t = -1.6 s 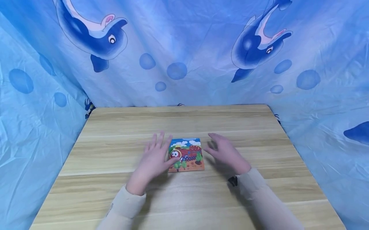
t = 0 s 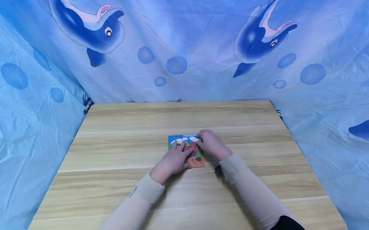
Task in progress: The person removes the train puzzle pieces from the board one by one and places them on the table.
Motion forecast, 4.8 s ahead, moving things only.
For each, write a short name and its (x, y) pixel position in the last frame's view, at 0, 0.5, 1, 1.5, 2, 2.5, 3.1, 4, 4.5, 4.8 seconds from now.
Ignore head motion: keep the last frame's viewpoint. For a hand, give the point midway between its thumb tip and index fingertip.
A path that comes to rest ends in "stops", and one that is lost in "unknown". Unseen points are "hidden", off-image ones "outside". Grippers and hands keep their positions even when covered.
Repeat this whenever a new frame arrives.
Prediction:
puzzle corner piece with white cloud and red tab: (195, 140) (195, 140) (194, 139) (195, 139) (214, 137) (234, 137) (239, 138) stops
right hand: (193, 141) (194, 139) (193, 139) (193, 138) (213, 135) (233, 134) (238, 137) (237, 136) (226, 133) (210, 137)

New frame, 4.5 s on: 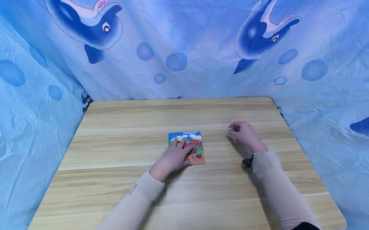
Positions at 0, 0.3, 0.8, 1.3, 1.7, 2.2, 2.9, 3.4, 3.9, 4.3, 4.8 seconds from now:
puzzle edge piece with cloud and blue sky: (184, 137) (184, 137) (184, 137) (184, 137) (184, 137) (185, 137) (185, 136) (200, 132) (219, 134) (223, 135) (223, 136)
left hand: (191, 155) (190, 155) (181, 147) (179, 147) unknown
right hand: (226, 130) (210, 135) (192, 141) (187, 141) (187, 140) (186, 141) (186, 137) (200, 132) (220, 133) (225, 133) (223, 136)

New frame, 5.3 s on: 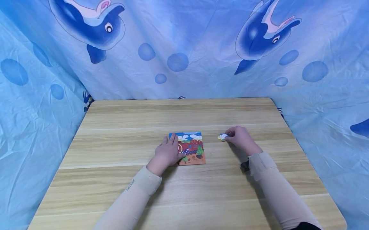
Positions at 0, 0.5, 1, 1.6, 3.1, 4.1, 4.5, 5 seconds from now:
puzzle corner piece with sky and greenery: hidden hidden hidden hidden (174, 138) (176, 137) (182, 136) (196, 134)
right hand: (222, 137) (223, 135) (212, 133) (193, 137) (175, 144) (176, 137) (181, 135) (194, 133)

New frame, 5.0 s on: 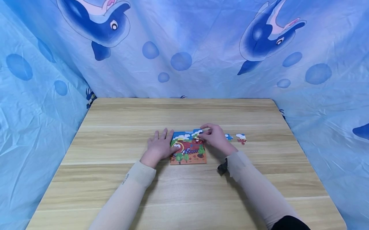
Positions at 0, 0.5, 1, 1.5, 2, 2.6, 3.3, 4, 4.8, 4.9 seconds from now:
puzzle corner piece with sky and greenery: (198, 134) (212, 133) (212, 136) stops
right hand: (196, 132) (210, 132) (211, 136) (209, 137) (209, 137) (205, 138) (196, 148) (196, 149) (195, 146) (195, 145)

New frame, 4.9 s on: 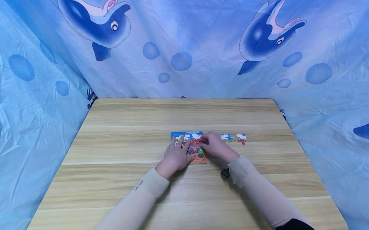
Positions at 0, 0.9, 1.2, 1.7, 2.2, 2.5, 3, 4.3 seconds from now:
red and green puzzle piece: (198, 148) (198, 146) (200, 145) (219, 143) (237, 148) (242, 148) (245, 150) (245, 150)
right hand: (196, 145) (198, 144) (200, 142) (221, 141) (238, 145) (244, 146) (246, 148) (238, 140)

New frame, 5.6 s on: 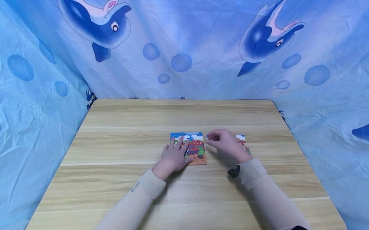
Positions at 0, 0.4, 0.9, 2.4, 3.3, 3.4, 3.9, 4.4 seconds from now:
red puzzle piece with blue train wheels: hidden (188, 150) (188, 150) (192, 149) (226, 152) stops
right hand: (204, 140) (195, 143) (187, 149) (192, 142) (226, 148) (228, 148) stops

